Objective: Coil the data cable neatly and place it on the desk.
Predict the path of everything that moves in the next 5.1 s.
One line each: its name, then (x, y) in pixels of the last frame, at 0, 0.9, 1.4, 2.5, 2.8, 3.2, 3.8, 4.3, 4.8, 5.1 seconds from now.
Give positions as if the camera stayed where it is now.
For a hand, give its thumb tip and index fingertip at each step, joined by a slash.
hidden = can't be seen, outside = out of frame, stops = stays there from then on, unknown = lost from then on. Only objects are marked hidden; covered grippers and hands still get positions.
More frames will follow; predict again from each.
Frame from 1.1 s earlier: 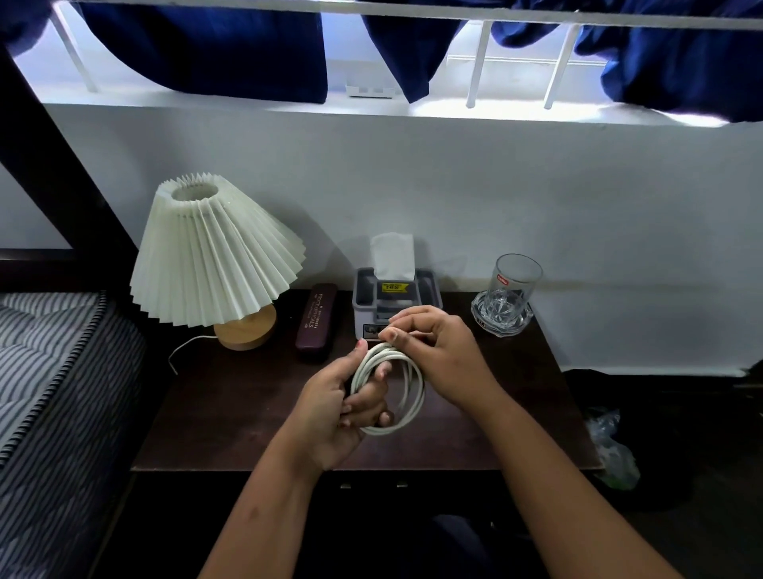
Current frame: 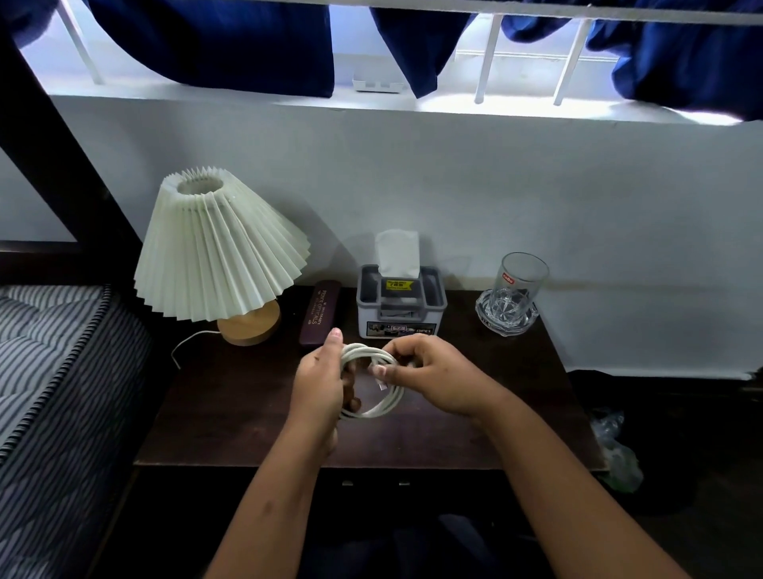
white coiled data cable: (371, 381) (371, 368) (373, 361) (376, 366) (379, 362) (375, 362) (397, 366) (447, 362) (477, 364) (477, 367)
left hand: (338, 327)/(355, 364) (334, 324)/(362, 350) (340, 331)/(359, 350) (369, 323)/(391, 333) (361, 328)/(371, 326) (347, 330)/(357, 325) (380, 343)/(384, 330) (428, 361)/(428, 340) (468, 383)/(458, 351) (467, 383)/(458, 358)
right hand: (369, 370)/(374, 379) (373, 330)/(371, 327) (373, 320)/(372, 314) (399, 305)/(395, 324) (403, 306)/(397, 323) (389, 322)/(385, 328) (409, 367)/(406, 342) (459, 367)/(463, 360) (483, 376)/(482, 363) (488, 365)/(485, 357)

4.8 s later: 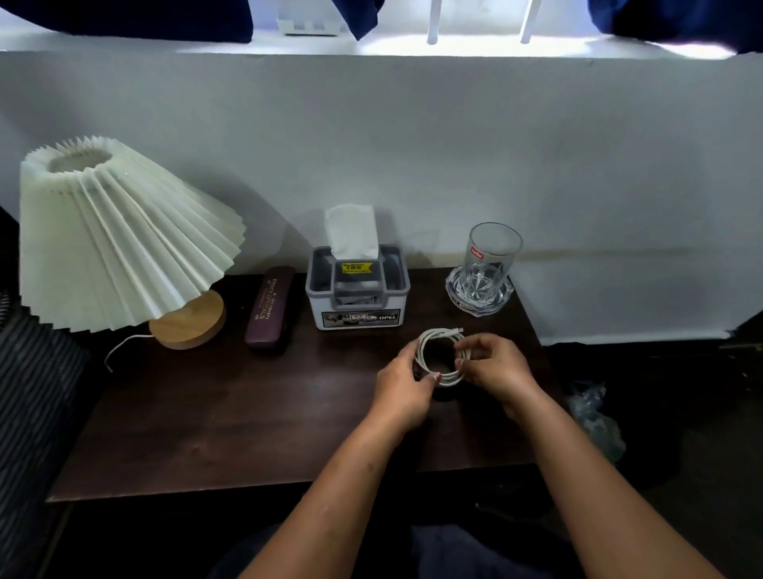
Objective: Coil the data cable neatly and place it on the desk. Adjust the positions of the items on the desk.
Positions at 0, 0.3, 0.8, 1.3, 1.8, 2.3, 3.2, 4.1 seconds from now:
white coiled data cable: (442, 356) (442, 358) (430, 354) (430, 354) (430, 354) (430, 354) (416, 303) (415, 298)
maroon glasses case: (271, 308) (271, 308) (271, 308) (238, 305) (236, 303) (238, 309) stops
gray tissue box organizer: (358, 286) (358, 286) (358, 286) (347, 286) (321, 285) stops
left hand: (437, 373)/(426, 338) (436, 373)/(426, 345) (305, 329)/(296, 299) (279, 340)/(257, 307) (286, 333)/(261, 296) (328, 351)/(278, 309) (414, 389)/(403, 333) (426, 387)/(409, 333)
right hand: (454, 363)/(452, 349) (459, 351)/(456, 341) (404, 296)/(419, 262) (374, 303)/(381, 284) (346, 300)/(355, 288) (423, 307)/(428, 290) (417, 328)/(413, 324) (463, 325)/(463, 294)

